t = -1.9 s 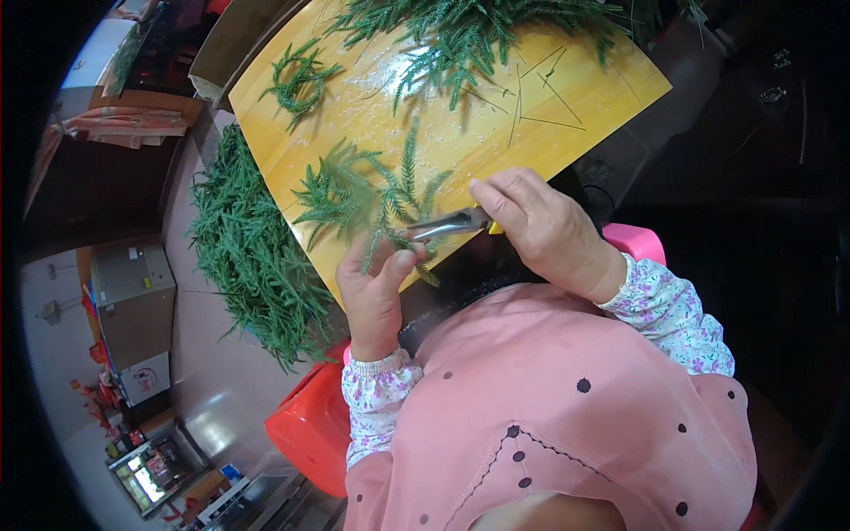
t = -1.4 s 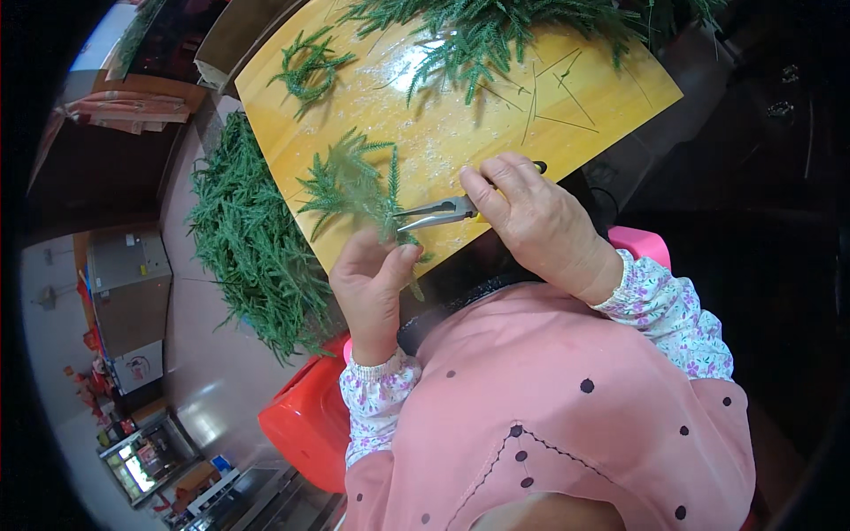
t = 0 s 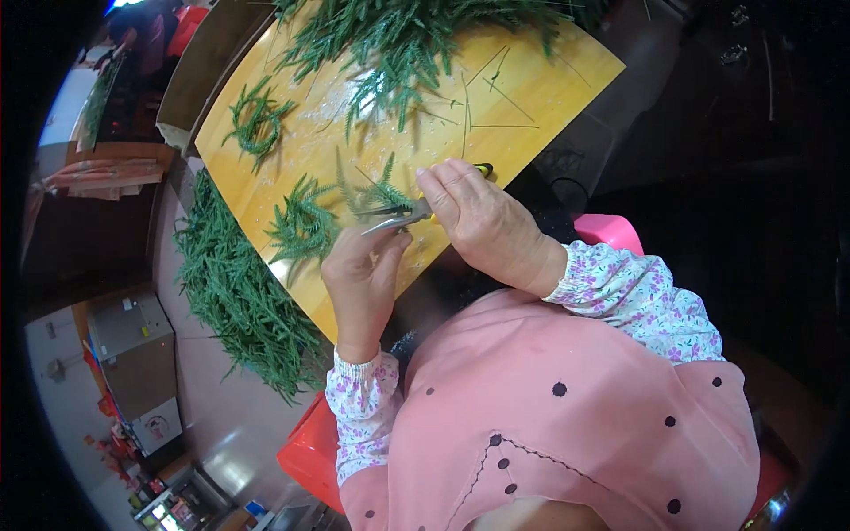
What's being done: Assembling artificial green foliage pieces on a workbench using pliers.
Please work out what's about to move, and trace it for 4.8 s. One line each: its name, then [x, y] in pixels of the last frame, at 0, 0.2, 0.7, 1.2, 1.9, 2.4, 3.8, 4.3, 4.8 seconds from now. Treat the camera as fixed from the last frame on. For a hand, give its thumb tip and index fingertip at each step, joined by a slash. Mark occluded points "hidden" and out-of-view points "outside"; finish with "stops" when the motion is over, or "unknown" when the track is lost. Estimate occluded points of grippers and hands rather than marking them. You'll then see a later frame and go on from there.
yellow and black needle-nose pliers: [428, 208] [441, 194] [474, 180] [471, 178] [468, 181] [479, 170] [489, 141] [455, 154] [452, 191]
green artificial sprig: [377, 196] [387, 182] [415, 166] [427, 158] [418, 164] [444, 153] [312, 79] hidden hidden
left hand: [402, 240]/[395, 224] [411, 225]/[404, 210] [447, 207]/[446, 193] [448, 212]/[442, 199] [437, 206]/[443, 193] [458, 191]/[450, 178] [307, 109]/[298, 101] [310, 216]/[305, 218] [393, 264]/[394, 263]
right hand: [449, 212]/[428, 170] [464, 200]/[446, 155] [493, 184]/[485, 138] [490, 180]/[479, 138] [488, 191]/[476, 149] [498, 177]/[487, 139] [474, 157]/[478, 155] [443, 172]/[440, 174] [441, 217]/[431, 208]

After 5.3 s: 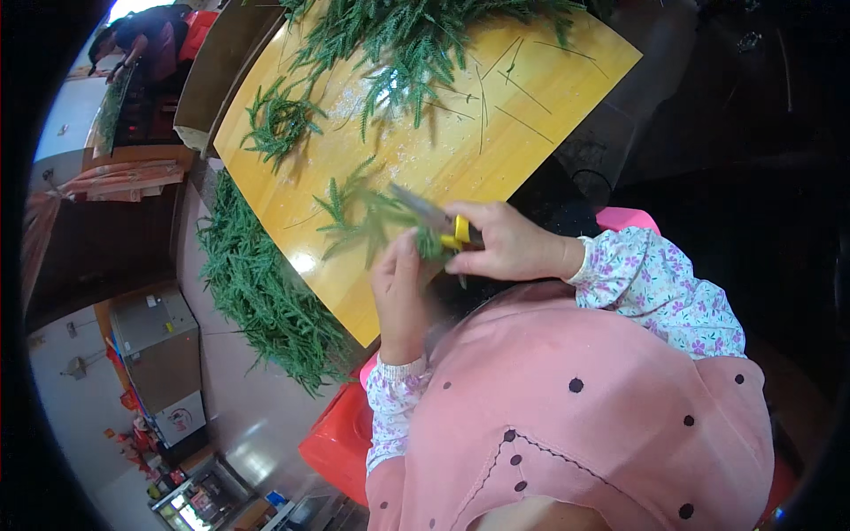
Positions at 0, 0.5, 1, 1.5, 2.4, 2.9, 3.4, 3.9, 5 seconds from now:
yellow and black needle-nose pliers: [452, 228] [431, 224] [423, 237] [429, 234] [432, 227] [477, 158] [501, 131] [479, 150] [474, 181]
green artificial sprig: [414, 228] [362, 250] [362, 260] [382, 253] [397, 223] [444, 146] [465, 115] [240, 126] hidden
green artificial sprig: [345, 212] [345, 212] [345, 212] [345, 212] [345, 212] [345, 212] [345, 212] [345, 212] [417, 224]
left hand: [405, 247]/[416, 239] [343, 278]/[345, 256] [369, 286]/[352, 261] [411, 273]/[387, 254] [434, 250]/[414, 228] [473, 178]/[457, 165] [490, 140]/[475, 133] [255, 144]/[245, 135] [446, 258]/[436, 243]
right hand: [448, 268]/[438, 229] [422, 243]/[408, 219] [446, 234]/[416, 212] [451, 234]/[425, 200] [451, 221]/[432, 191] [489, 164]/[486, 138] [498, 148]/[505, 125] [458, 173]/[459, 176] [455, 225]/[457, 202]

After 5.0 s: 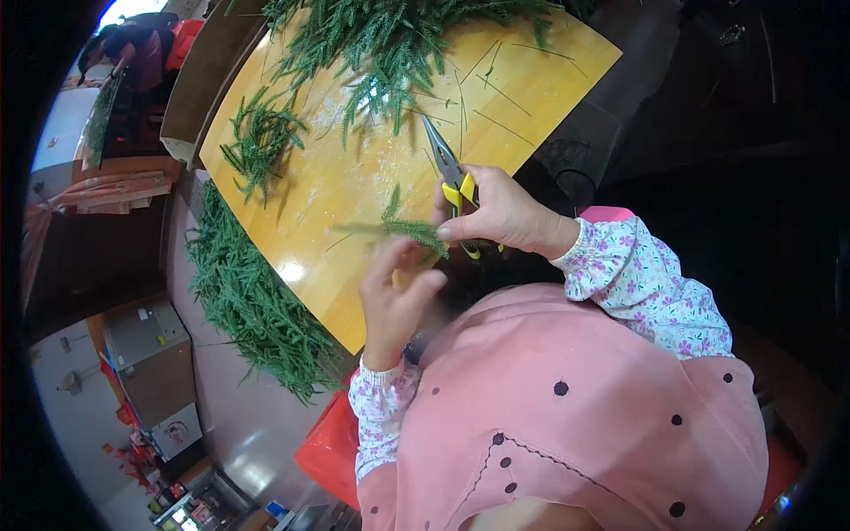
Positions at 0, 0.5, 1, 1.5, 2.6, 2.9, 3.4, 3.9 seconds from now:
yellow and black needle-nose pliers: [457, 187] [448, 202] [437, 233] [435, 224] [424, 226] [431, 223] [437, 226] [448, 194]
green artificial sprig: [405, 230] [366, 246] [362, 250] [383, 241] [409, 227] [405, 223] [409, 223] [421, 194]
left hand: [431, 265]/[420, 250] [347, 272]/[355, 259] [365, 290]/[361, 280] [398, 277]/[386, 272] [413, 265]/[405, 236] [413, 267]/[405, 241] [427, 265]/[419, 245] [438, 228]/[433, 210]
right hand: [439, 233]/[440, 209] [421, 235]/[416, 219] [432, 245]/[402, 221] [441, 232]/[413, 202] [444, 228]/[425, 194] [444, 224]/[421, 191] [449, 215]/[430, 183] [467, 191]/[456, 171]

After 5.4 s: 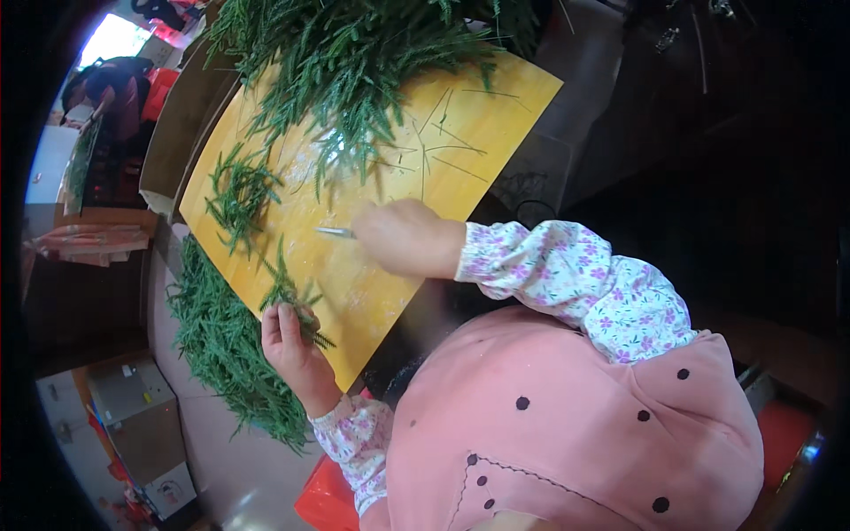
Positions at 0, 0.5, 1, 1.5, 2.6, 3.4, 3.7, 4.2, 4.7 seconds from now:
green artificial sprig: [290, 297] [278, 314] [288, 288] [278, 287] [268, 316] [271, 312] [270, 315] [275, 309] [285, 303]
thin green wire scraps: [441, 141] [441, 141] [441, 141] [441, 141] [441, 141] [441, 141] [441, 141] [414, 136] [409, 156]
left hand: [284, 306]/[289, 306] [272, 326]/[280, 327] [309, 305]/[302, 309] [303, 304]/[294, 306] [294, 330]/[285, 330] [296, 327]/[288, 328] [294, 328]/[286, 329] [300, 324]/[292, 326] unknown
right hand: [382, 250]/[384, 245] [345, 249]/[355, 239] [343, 166]/[348, 163] [339, 173]/[333, 170] [293, 254]/[289, 246] [300, 228]/[292, 216] [313, 245]/[293, 234] [363, 188]/[345, 163] [399, 189]/[378, 165]

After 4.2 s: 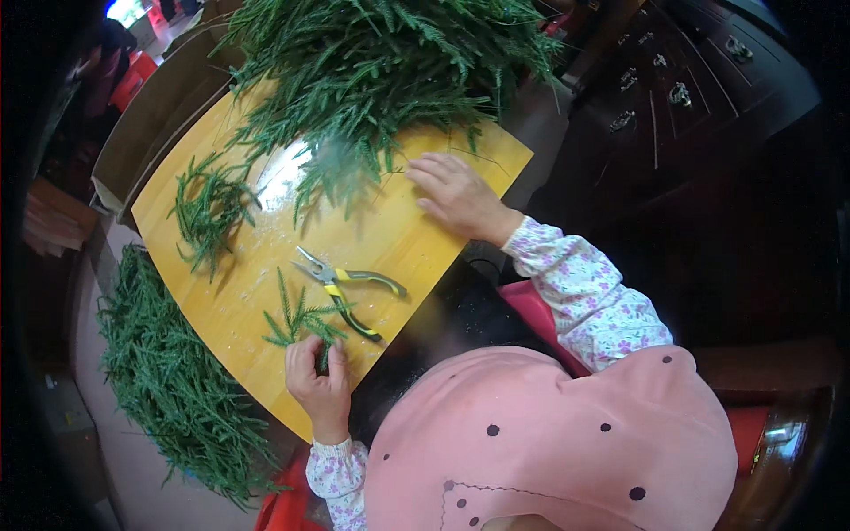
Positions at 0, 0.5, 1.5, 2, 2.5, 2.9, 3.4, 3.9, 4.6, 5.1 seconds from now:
green artificial sprig: [300, 323] [317, 316] [351, 302] [358, 301] [365, 300] [391, 285] [394, 287] [297, 327] [211, 126] hidden
small bunch of green sprigs: [211, 210] [211, 210] [211, 210] [211, 210] [211, 210] [211, 210] [211, 210] [211, 210] [222, 186] [190, 192]
thin green wire scraps: [422, 173] [427, 189] [516, 170] [508, 159] [527, 180] [548, 184] [558, 191] hidden hidden hidden
right hand: [420, 204]/[410, 174] [455, 211]/[442, 184] [535, 154]/[538, 142] [509, 170]/[514, 151] [535, 188]/[525, 167] [565, 181]/[559, 176] [558, 206]/[554, 201] [535, 222]/[532, 217] [437, 230]/[421, 215] [400, 190]/[386, 179]

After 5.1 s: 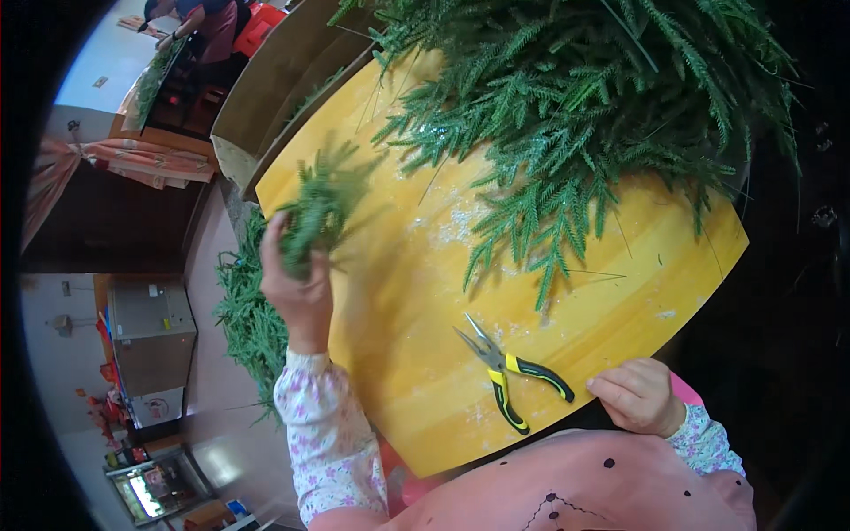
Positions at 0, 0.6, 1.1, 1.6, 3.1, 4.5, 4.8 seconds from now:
yellow and black needle-nose pliers: [505, 369] [505, 369] [505, 369] [505, 369] [602, 312] [613, 321] [613, 321]
small bunch of green sprigs: [319, 208] [336, 202] [296, 165] hidden hidden hidden hidden
left hand: [326, 234]/[297, 208] [314, 221]/[298, 209] [235, 288]/[217, 221] [492, 439]/[472, 420] [527, 477]/[525, 481] [268, 441]/[255, 447] [276, 375]/[258, 385]
right hand: [604, 393]/[595, 385] [597, 392]/[586, 385] [609, 448]/[601, 445] [641, 455]/[640, 457] [640, 393]/[644, 390] [578, 455]/[579, 447] [555, 424]/[554, 415]

